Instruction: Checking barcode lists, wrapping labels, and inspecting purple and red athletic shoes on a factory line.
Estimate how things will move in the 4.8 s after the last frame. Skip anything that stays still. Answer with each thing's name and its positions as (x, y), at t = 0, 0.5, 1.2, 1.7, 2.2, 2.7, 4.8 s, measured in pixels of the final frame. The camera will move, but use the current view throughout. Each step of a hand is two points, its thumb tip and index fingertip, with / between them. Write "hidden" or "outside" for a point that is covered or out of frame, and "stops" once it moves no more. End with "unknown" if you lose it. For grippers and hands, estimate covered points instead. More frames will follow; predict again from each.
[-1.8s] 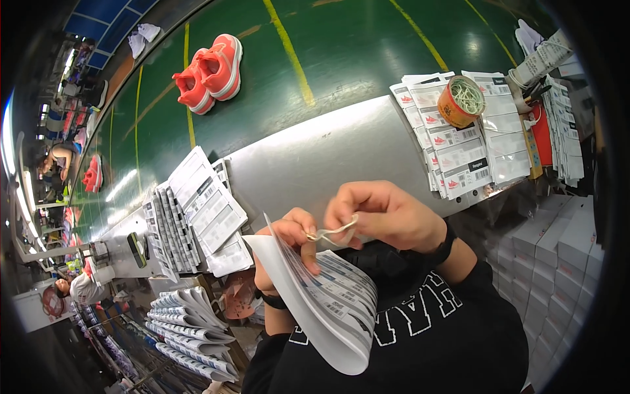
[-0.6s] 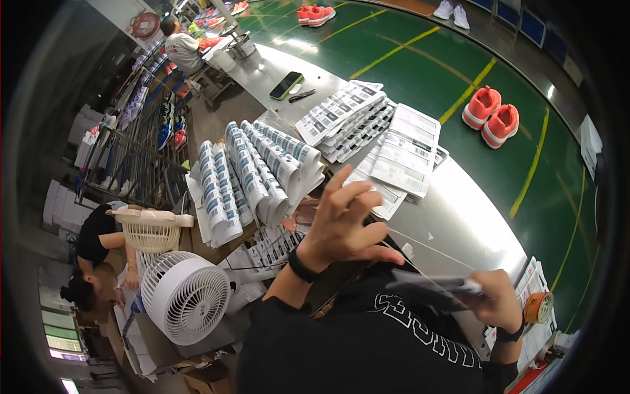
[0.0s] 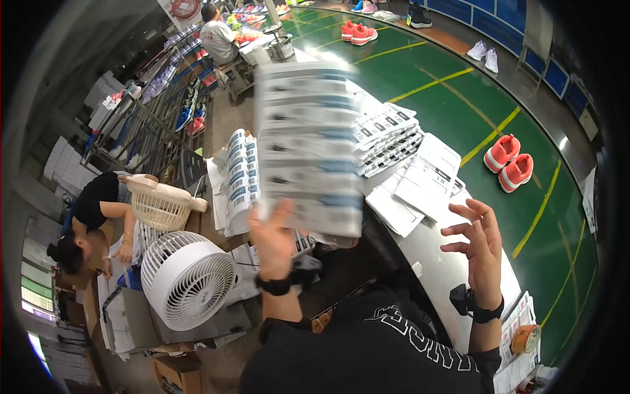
bundle of blue-and-white label sheets: (307, 150) (251, 163) stops
orange can of rubber bands: (525, 339) (525, 339) (525, 339) (525, 339) (523, 361) (475, 312) (142, 278)
coral athletic shoe: (502, 153) (502, 153) (502, 153) (519, 155) (498, 168) (503, 188) (503, 188)
coral athletic shoe: (516, 171) (516, 171) (516, 171) (526, 182) (524, 201) (527, 218) (527, 218)
left hand: (283, 199)/(278, 188) (238, 190)/(217, 192) (497, 207)/(517, 175) (507, 189)/(510, 169) (503, 203)/(506, 188) (467, 320)/(497, 296) (145, 288)/(134, 281)
right hand: (477, 220)/(469, 199) (462, 244)/(460, 229) (445, 326)/(450, 315) (516, 349)/(534, 357) (512, 365)/(538, 362) (471, 336)/(501, 311) (444, 277)/(438, 235)

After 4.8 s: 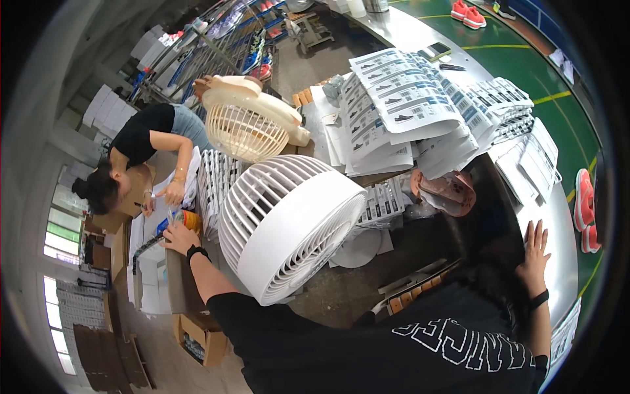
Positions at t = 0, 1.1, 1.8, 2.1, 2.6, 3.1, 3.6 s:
coral athletic shoe: (585, 199) (587, 217) (561, 270) (570, 279) (563, 273) (556, 268) (574, 291)
coral athletic shoe: (592, 237) hidden (561, 306) (563, 308) (553, 305) (555, 312) (549, 352)
left hand: (190, 233)/(177, 224) (473, 187)/(458, 155) (548, 274)/(564, 256) (561, 275)/(575, 266) (560, 267)/(555, 249) (544, 284)/(554, 253) (572, 281)/(574, 270)
right hand: (526, 268)/(533, 223) (587, 230)/(589, 232) (552, 323)/(570, 311) (563, 322)/(572, 306) (549, 330)/(558, 321) (560, 334)/(565, 323) unknown

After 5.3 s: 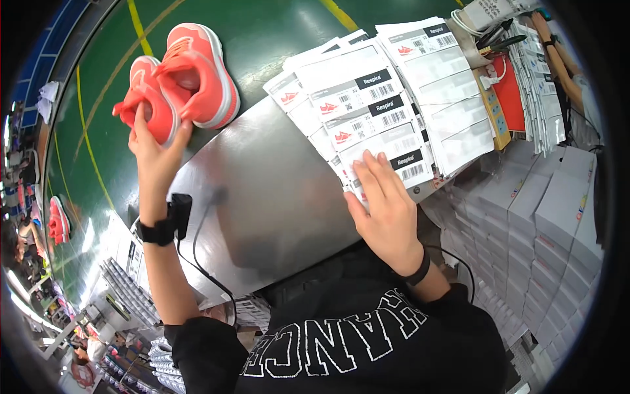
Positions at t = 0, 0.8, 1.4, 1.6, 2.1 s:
coral athletic shoe: (148, 100) (161, 87) stops
coral athletic shoe: (199, 76) (211, 61) stops
barcode label sheet with red shoe pictures: (364, 113) (302, 127) (303, 107) (331, 102) (366, 117)
left hand: (186, 122)/(145, 104) (293, 141)/(285, 126) (313, 181)/(305, 152) (332, 168)/(329, 143) (339, 114)/(332, 107)
right hand: (351, 194)/(360, 166) (393, 186)/(398, 166) (350, 221)/(351, 210) (365, 214)/(372, 206) (554, 119)/(542, 104)

